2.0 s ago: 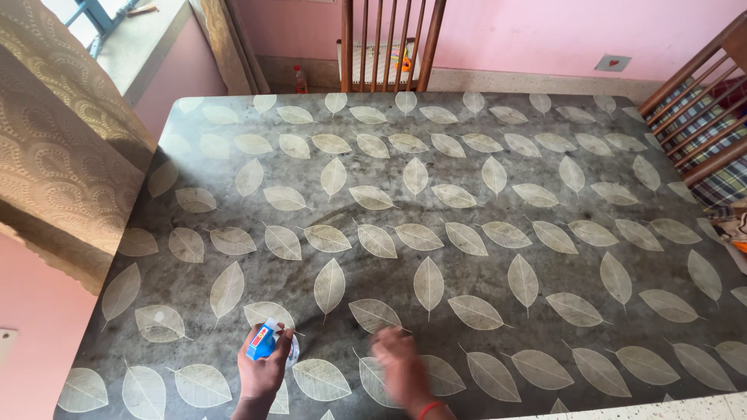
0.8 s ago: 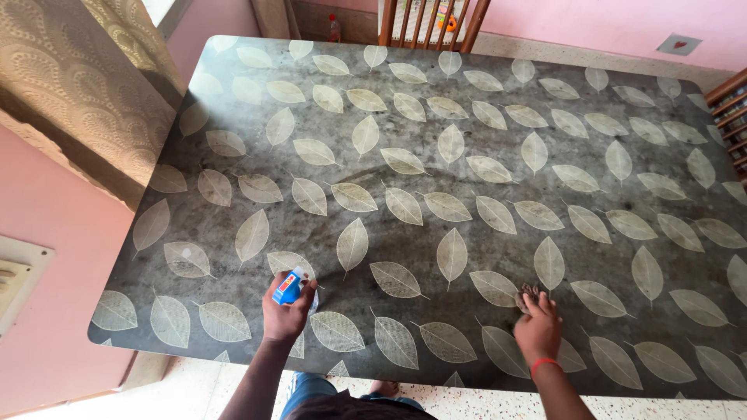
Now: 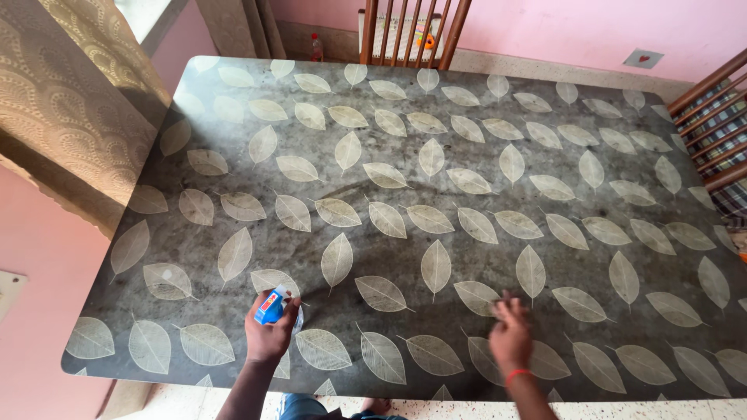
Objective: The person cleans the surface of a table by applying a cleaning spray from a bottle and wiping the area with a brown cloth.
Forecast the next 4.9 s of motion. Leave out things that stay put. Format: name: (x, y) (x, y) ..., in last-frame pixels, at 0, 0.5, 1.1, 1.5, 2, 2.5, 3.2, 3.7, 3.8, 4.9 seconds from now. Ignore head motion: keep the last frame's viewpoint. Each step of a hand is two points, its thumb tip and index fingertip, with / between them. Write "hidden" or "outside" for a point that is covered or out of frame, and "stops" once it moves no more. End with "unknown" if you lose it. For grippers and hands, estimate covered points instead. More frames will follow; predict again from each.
right hand: (497, 320)/(492, 301) (428, 330)/(424, 321) (391, 351)/(387, 344) (509, 332)/(513, 328) (440, 334)/(441, 331) (418, 337)/(420, 332) (449, 333)/(446, 330) (516, 327)/(519, 327) (521, 329)/(526, 326) (406, 330)/(407, 324)

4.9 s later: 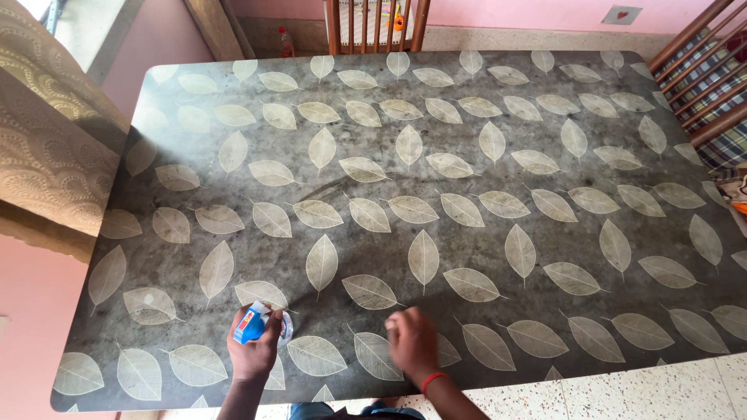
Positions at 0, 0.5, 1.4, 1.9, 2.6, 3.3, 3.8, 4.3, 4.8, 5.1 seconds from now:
brown cloth: hidden (442, 332) (411, 303) (408, 303) (408, 309) (466, 289) (466, 280) (424, 298) (409, 308) (412, 316)
right hand: (396, 325)/(397, 319) (472, 313)/(489, 306) (449, 310)/(451, 298) (439, 300)/(445, 299) (378, 348)/(374, 325) (520, 272)/(528, 266) (468, 272)/(473, 272) (356, 368)/(357, 345) (398, 369)/(401, 366) (452, 282)/(465, 266)

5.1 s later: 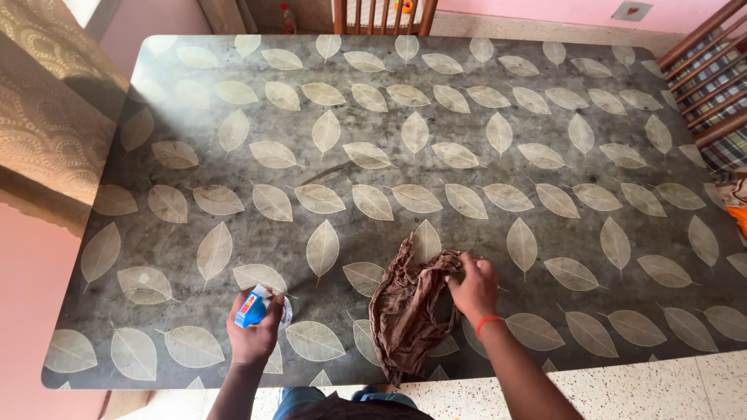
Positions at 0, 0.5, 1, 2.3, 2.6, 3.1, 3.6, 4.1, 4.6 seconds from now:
clear spray bottle with blue nozzle: (257, 309) (257, 309) (257, 308) (220, 302) (195, 292) (185, 259) (201, 252) (213, 260) (197, 272)
brown cloth: (412, 307) (464, 276) (480, 285) (399, 308) (379, 282) (384, 238) (348, 255) (370, 253) (335, 254)
left hand: (280, 299)/(269, 293) (281, 298)/(270, 292) (281, 298)/(269, 292) (243, 290)/(234, 287) (218, 281)/(211, 277) (208, 254)/(201, 247) (225, 248)/(216, 232) (240, 267)/(241, 245) (220, 271)/(208, 259)
right hand: (452, 274)/(466, 259) (507, 265)/(523, 258) (517, 311)/(539, 308) (399, 269)/(405, 255) (367, 215)/(368, 206) (362, 280)/(372, 274) (343, 244)/(362, 221) (374, 239)/(389, 213) (338, 277)/(352, 256)

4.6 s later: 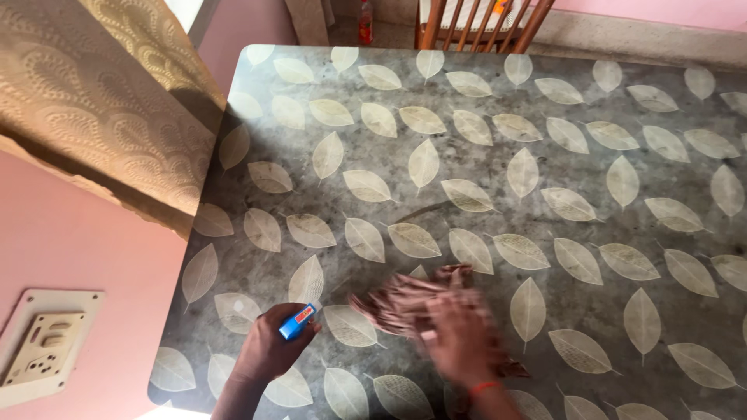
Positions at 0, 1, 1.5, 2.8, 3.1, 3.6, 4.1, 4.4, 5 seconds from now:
clear spray bottle with blue nozzle: (295, 325) (216, 307) (202, 317) (212, 321) (207, 321) (219, 314) (281, 326) (300, 326) (287, 330)
brown cloth: (427, 308) (416, 235) (385, 241) (377, 281) (400, 318) (410, 335) (515, 295) (402, 325) (459, 323)
left hand: (318, 328)/(305, 310) (240, 296)/(230, 286) (224, 305)/(213, 295) (232, 307)/(222, 302) (227, 307)/(217, 301) (239, 302)/(228, 291) (303, 324)/(297, 305) (321, 325)/(314, 310) (309, 323)/(297, 310)
right hand: (425, 329)/(439, 305) (408, 209)/(420, 185) (388, 228)/(397, 207) (357, 291)/(359, 269) (416, 312)/(423, 284) (387, 346)/(399, 317) (472, 284)/(499, 266) (398, 332)/(396, 302) (424, 341)/(431, 315)

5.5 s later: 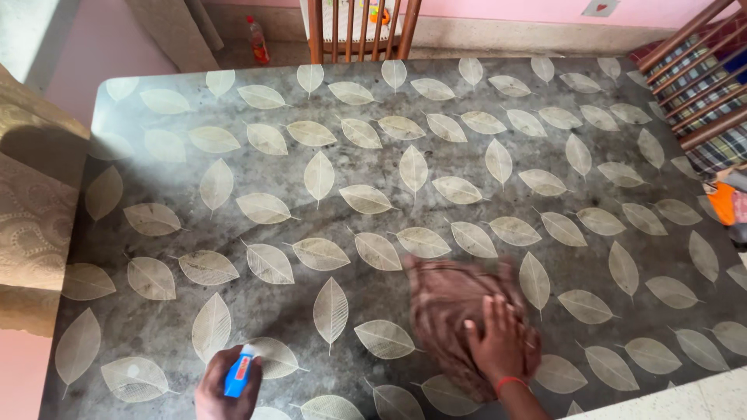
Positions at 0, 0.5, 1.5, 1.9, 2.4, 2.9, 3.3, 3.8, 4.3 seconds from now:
clear spray bottle with blue nozzle: (239, 373) (313, 358) (353, 356) (314, 376) (296, 386) (286, 386) (269, 381) (271, 373) (278, 374)
brown cloth: (463, 321) (436, 347) (520, 304) (394, 299) (455, 239) (455, 205) (469, 307) (504, 249) (442, 317)
left hand: (256, 361)/(241, 349) (335, 349)/(323, 336) (372, 349)/(357, 338) (330, 356)/(317, 350) (311, 366)/(298, 363) (298, 362)/(283, 359) (284, 353)/(264, 350) (288, 354)/(271, 348) (295, 358)/(280, 352)
right hand: (464, 325)/(484, 298) (416, 350)/(420, 321) (511, 279)/(531, 255) (364, 286)/(357, 259) (442, 250)/(449, 228) (463, 200)/(478, 176) (442, 326)/(461, 295) (513, 248)/(530, 225) (429, 342)/(424, 309)

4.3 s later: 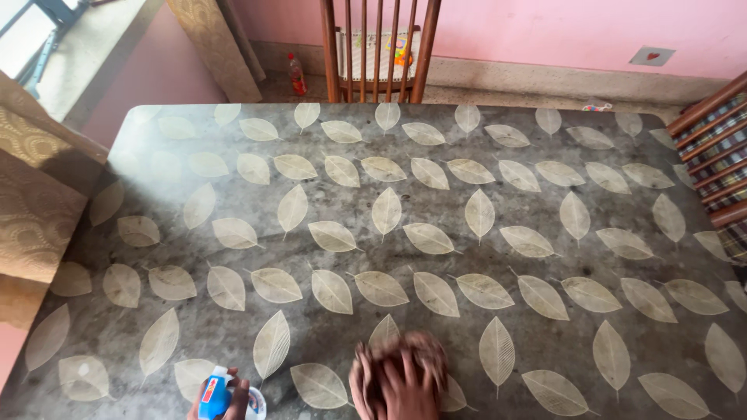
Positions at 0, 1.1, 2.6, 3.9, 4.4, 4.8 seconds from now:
clear spray bottle with blue nozzle: (223, 397) (222, 397) (224, 401) (224, 391) (230, 378) (234, 370)
brown cloth: (399, 371) (431, 339) (423, 366) (490, 338) (384, 354) (472, 382)
left hand: (244, 383)/(231, 374) (244, 382)/(231, 375) (248, 385)/(236, 377) (246, 381)/(238, 369) (253, 372)/(246, 358) (258, 367)/(249, 352)
right hand: (378, 396)/(383, 358) (444, 345)/(453, 315) (421, 367)/(431, 335) (469, 367)/(493, 335) (395, 349)/(413, 317) (461, 413)/(484, 376)

